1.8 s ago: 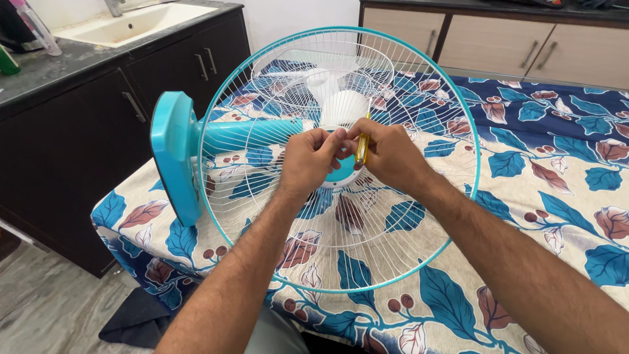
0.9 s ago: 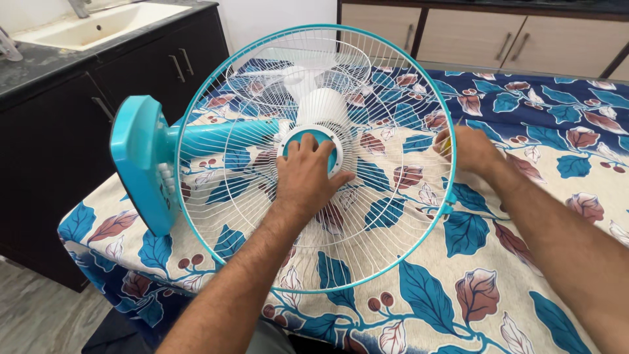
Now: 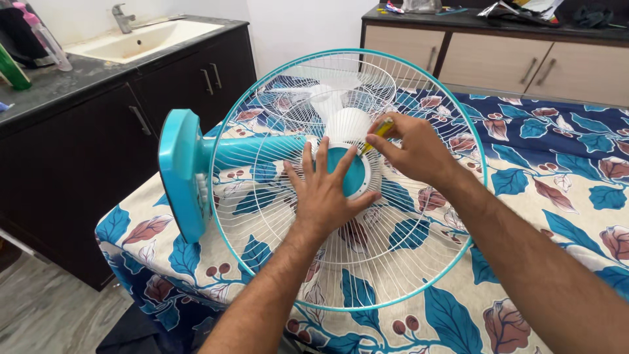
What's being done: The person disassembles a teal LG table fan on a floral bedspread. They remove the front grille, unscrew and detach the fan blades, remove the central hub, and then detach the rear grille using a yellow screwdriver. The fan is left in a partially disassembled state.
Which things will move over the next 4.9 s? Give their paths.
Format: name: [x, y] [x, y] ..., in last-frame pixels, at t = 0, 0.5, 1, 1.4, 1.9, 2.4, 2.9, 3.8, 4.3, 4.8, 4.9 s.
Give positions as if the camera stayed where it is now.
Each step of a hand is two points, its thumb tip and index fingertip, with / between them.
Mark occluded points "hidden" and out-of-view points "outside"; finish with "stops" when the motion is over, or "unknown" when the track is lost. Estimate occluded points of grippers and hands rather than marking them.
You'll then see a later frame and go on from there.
yellow screwdriver: [376, 137] [384, 127] [370, 129] [363, 133] [359, 126] [360, 125] [357, 131] [351, 144] [352, 139] [357, 144] [361, 137]
left hand: [378, 200]/[355, 148] [376, 199]/[355, 148] [361, 175]/[347, 138] [368, 128]/[370, 123] [375, 124]/[359, 119] [373, 128]/[361, 124] [368, 137]/[355, 133] [370, 142]/[351, 140] [369, 140]/[351, 143] [373, 143]/[354, 139] [368, 144]/[362, 135]
right hand: [367, 139]/[371, 131] [376, 133]/[379, 125] [361, 141]/[366, 132] [357, 145]/[358, 136] [361, 143]/[361, 139] [358, 149]/[363, 146] [355, 151]/[359, 145] [350, 156]/[352, 149] [351, 158]/[351, 149] [356, 158]/[351, 147] [357, 155]/[355, 146]

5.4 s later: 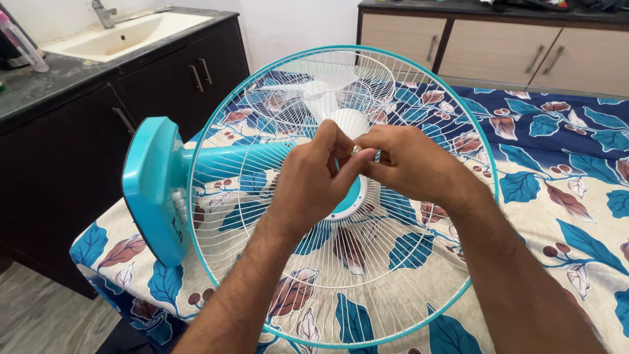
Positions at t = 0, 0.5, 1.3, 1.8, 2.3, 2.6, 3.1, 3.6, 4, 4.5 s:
yellow screwdriver: [356, 151] [356, 148] [360, 149] [362, 149] [365, 150] [371, 149] [365, 151] [388, 132] [389, 133] [374, 150]
left hand: [367, 155]/[348, 147] [363, 156]/[357, 141] [369, 160]/[359, 135] [372, 157]/[356, 144] [379, 158]/[367, 143] [378, 159]/[372, 139] [376, 159]/[366, 137] [352, 179]/[354, 160] [350, 172]/[349, 168] [351, 140]/[355, 145]
right hand: [355, 167]/[357, 160] [353, 167]/[357, 160] [355, 166]/[362, 162] [357, 167]/[363, 164] [358, 168]/[359, 162] [361, 168]/[362, 162] [358, 170]/[359, 167] [373, 145]/[368, 140] [371, 147]/[365, 141] [362, 150]/[357, 137]

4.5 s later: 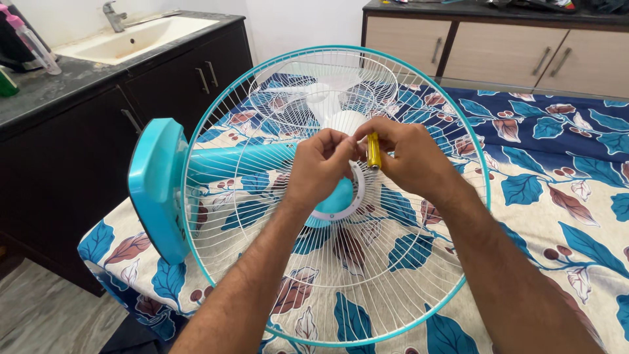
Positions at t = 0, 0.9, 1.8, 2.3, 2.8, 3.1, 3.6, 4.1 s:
yellow screwdriver: [374, 149] [496, 114] [531, 161] [486, 121] [389, 104] [498, 85] [533, 105] hidden
teal-rimmed wire fan grille: [336, 191] [336, 191] [336, 191] [336, 191] [346, 188] [351, 187] [378, 143] [498, 85]
left hand: [351, 140]/[354, 145] [340, 202]/[339, 202] [325, 217]/[329, 217] [305, 179]/[299, 168] [318, 205]/[304, 163] [323, 205]/[306, 163] [321, 135]/[315, 110] [324, 151]/[324, 143]
right hand: [361, 149]/[357, 137] [465, 109]/[462, 107] [505, 156]/[501, 158] [440, 121]/[454, 113] [375, 112]/[368, 105] [470, 87]/[481, 87] [508, 109]/[502, 117] [586, 144]/[582, 147]

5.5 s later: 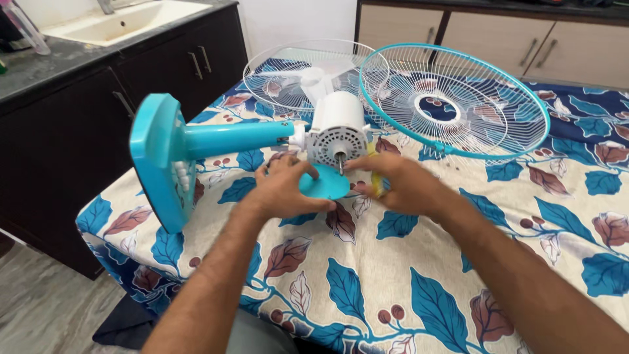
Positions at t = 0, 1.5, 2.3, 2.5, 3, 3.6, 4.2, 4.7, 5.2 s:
yellow screwdriver: [376, 177] [381, 156] [375, 164] [373, 161] [376, 160] [377, 159] [366, 151] [362, 142] hidden
teal plastic hub disc: [325, 184] [452, 180] stops
left hand: [329, 212]/[314, 178] [316, 147]/[310, 132] [336, 138]/[338, 115] [340, 141]/[340, 118] stops
right hand: [363, 189]/[356, 169] [374, 154]/[374, 141] [368, 158]/[370, 154] [369, 156]/[371, 154] [371, 156]/[374, 154] [370, 155]/[373, 152] [368, 151]/[365, 178] [365, 147]/[379, 167] [363, 146]/[378, 157]

